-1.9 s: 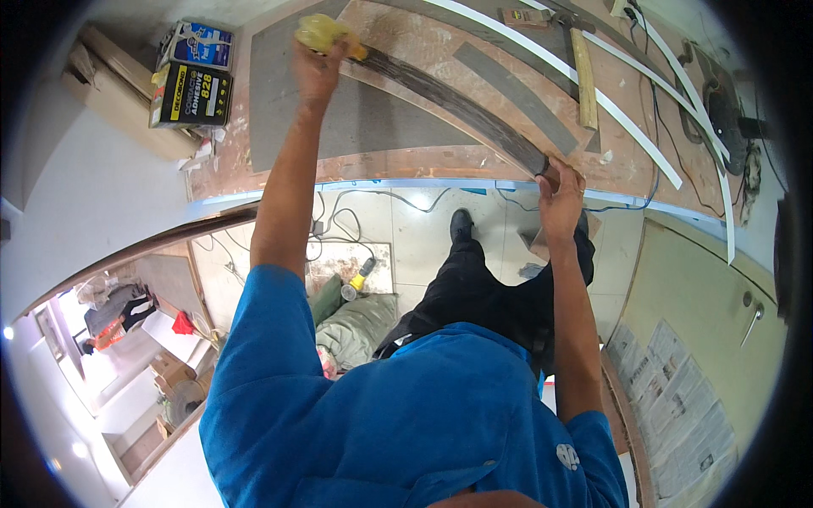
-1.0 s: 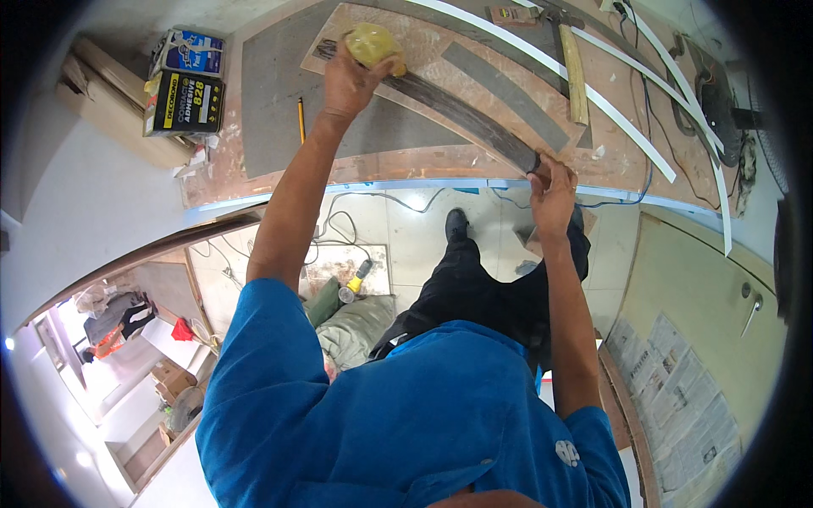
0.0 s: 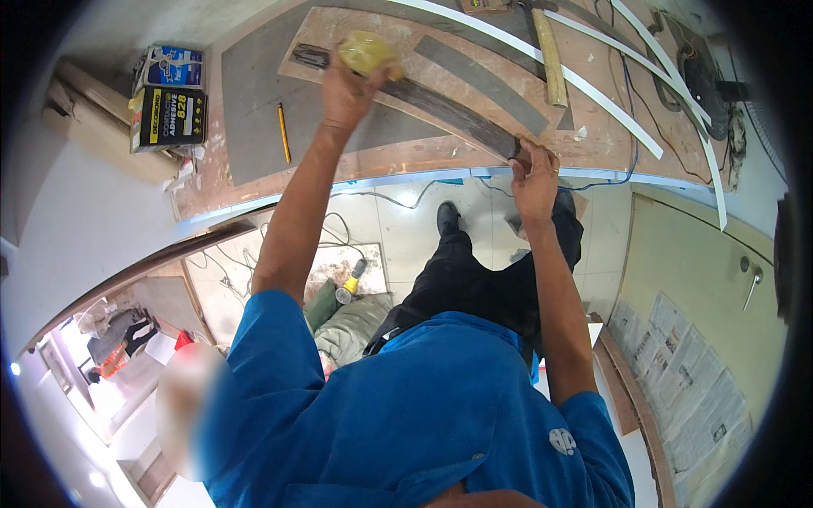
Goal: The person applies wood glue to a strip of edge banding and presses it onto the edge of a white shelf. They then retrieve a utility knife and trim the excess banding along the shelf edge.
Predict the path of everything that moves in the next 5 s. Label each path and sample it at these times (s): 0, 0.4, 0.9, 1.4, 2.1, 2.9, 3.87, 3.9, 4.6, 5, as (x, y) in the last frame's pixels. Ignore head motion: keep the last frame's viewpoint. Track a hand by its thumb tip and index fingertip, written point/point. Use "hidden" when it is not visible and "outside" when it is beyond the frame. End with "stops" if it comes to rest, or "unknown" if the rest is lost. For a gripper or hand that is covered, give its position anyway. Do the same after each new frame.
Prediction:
small yellow glue bottle: (367, 55) (324, 62) (322, 62) (287, 53) (312, 58) (295, 33) (249, 44) (247, 43) (279, 35) (269, 35)
dark wood-grain edge banding strip: (423, 99) (423, 98) (422, 97) (420, 96) (424, 98) (414, 93) stops
left hand: (380, 62)/(348, 45) (339, 68)/(313, 56) (346, 73)/(316, 57) (313, 59)/(287, 51) (332, 66)/(300, 53) (301, 38)/(274, 30) (268, 42)/(240, 40) (268, 42)/(240, 40) (295, 40)/(269, 32) (289, 42)/(264, 34)

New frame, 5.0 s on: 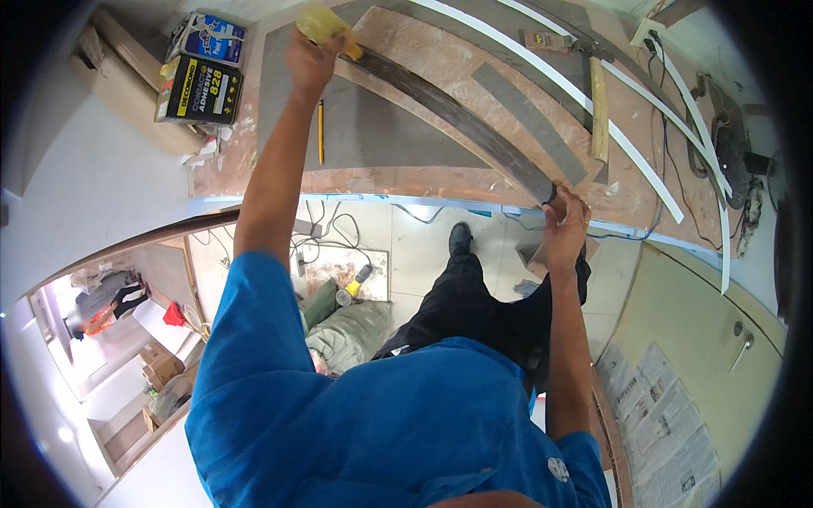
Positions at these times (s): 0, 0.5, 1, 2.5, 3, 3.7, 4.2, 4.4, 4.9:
small yellow glue bottle: (325, 28) (337, 21) (338, 25) (316, 18) (351, 29) (308, 38) (337, 47) (377, 61) (421, 76)
left hand: (345, 40)/(320, 25) (363, 32)/(332, 16) (351, 31)/(323, 18) (326, 15)/(308, 7) (369, 40)/(342, 24) (336, 47)/(308, 36) (354, 56)/(328, 42) (397, 70)/(371, 51) (441, 94)/(412, 67)

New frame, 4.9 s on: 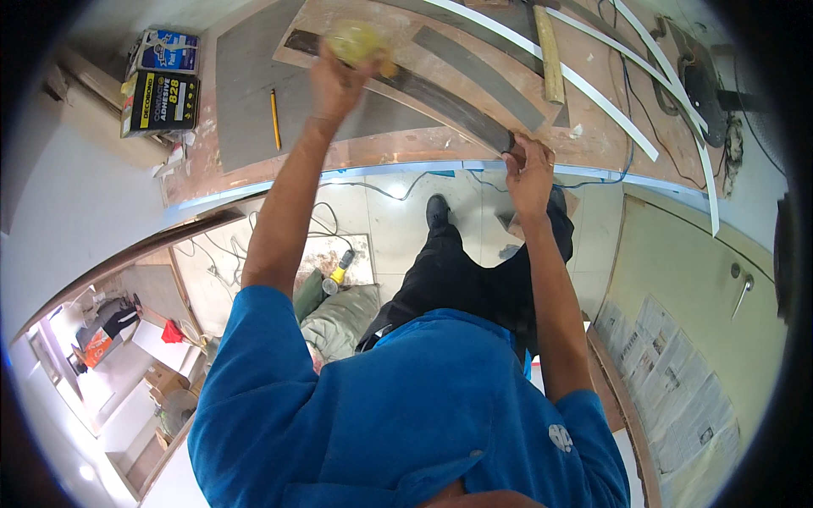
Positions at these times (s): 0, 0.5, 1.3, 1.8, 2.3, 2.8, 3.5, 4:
small yellow glue bottle: (358, 47) (363, 35) (434, 82) (442, 96) (410, 78) (341, 55) (282, 193) (293, 182)
dark wood-grain edge banding strip: (409, 83) (412, 87) (394, 74) (383, 68) (428, 92) (409, 83) (381, 67) (374, 56)
left hand: (380, 60)/(349, 41) (401, 58)/(371, 37) (449, 96)/(423, 68) (465, 118)/(440, 90) (442, 101)/(412, 76) (359, 58)/(330, 48) (264, 202)/(274, 190) (276, 193)/(294, 177)
right hand: (510, 157)/(518, 138) (507, 156)/(516, 137) (505, 154)/(515, 136) (507, 153)/(516, 135) (512, 154)/(514, 135) (509, 159)/(514, 136) (493, 140)/(496, 112) (524, 147)/(534, 128)

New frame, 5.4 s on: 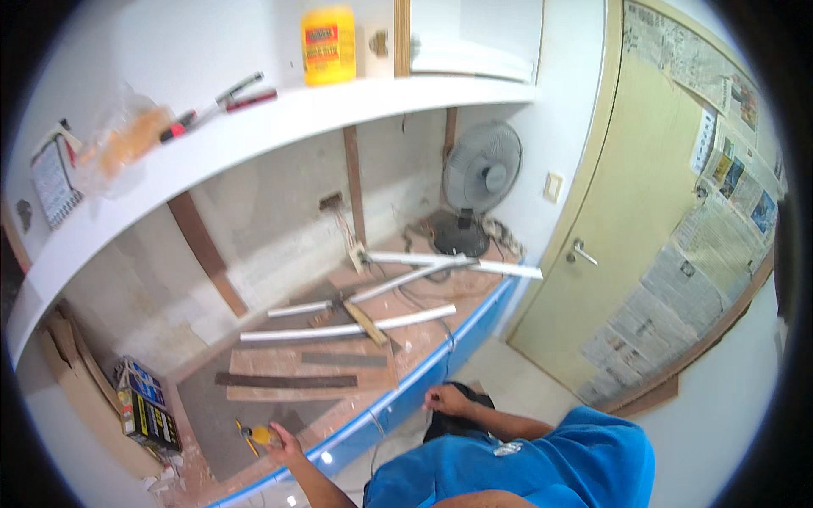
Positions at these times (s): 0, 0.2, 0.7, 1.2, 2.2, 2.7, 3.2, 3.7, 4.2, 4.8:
left hand: (260, 437)/(259, 426) (260, 440)/(259, 428) (257, 446)/(261, 430) (259, 450)/(269, 432) (302, 461)/(310, 464) (327, 495)/(321, 494) outside outside (329, 506)/outside (329, 501)/(326, 504)
right hand: (423, 407)/(430, 404) (415, 400)/(419, 399) (411, 392)/(408, 395) (413, 382)/(408, 386) (414, 358)/(411, 359) (419, 172)/(419, 159) (394, 104)/(402, 78) (379, 99)/(400, 74) (380, 99)/(396, 77) (377, 105)/(386, 83)

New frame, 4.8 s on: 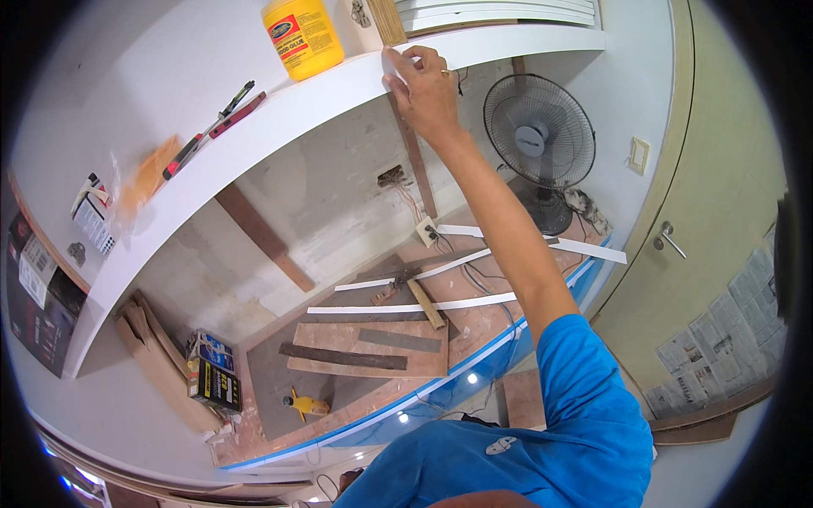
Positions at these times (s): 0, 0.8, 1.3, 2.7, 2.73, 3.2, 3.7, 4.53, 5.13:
left hand: (366, 469)/(364, 471) (367, 467)/(364, 468) (369, 464)/(366, 465) outside outside outside outside outside outside
right hand: (390, 80)/(393, 53) (393, 84)/(389, 63) (419, 77)/(434, 52) unknown

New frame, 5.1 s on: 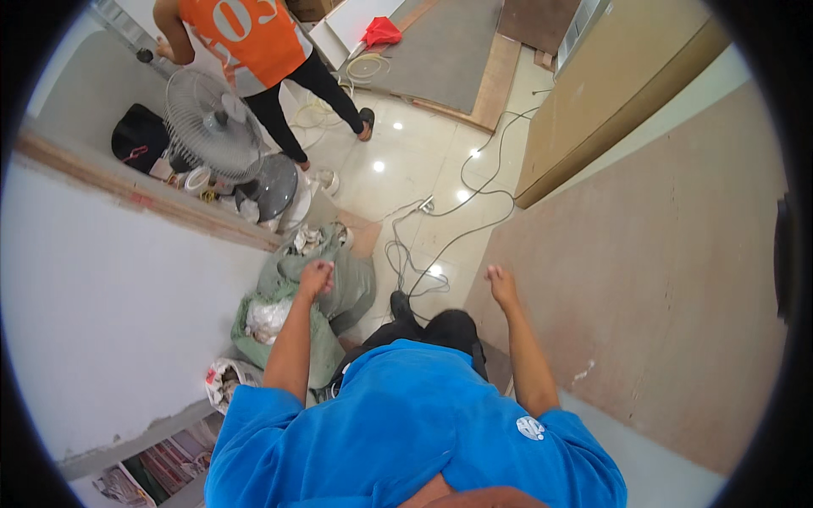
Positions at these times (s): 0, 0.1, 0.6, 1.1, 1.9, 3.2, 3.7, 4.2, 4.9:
left hand: (335, 262)/(333, 269) (356, 212)/(353, 221) (373, 190)/(369, 198) (381, 186)/(376, 186) (386, 17)/(382, 23) (402, 31)/(402, 32) (406, 36)/(407, 39) (412, 44)/(410, 46) (408, 34)/(406, 37)
right hand: (491, 266)/(489, 275) (506, 279)/(500, 291) (525, 209)/(523, 211) (501, 94)/(499, 93) (472, 56)/(473, 59) (402, 19)/(392, 20) (403, 16)/(394, 14) (408, 19)/(399, 19) (400, 16)/(392, 14)

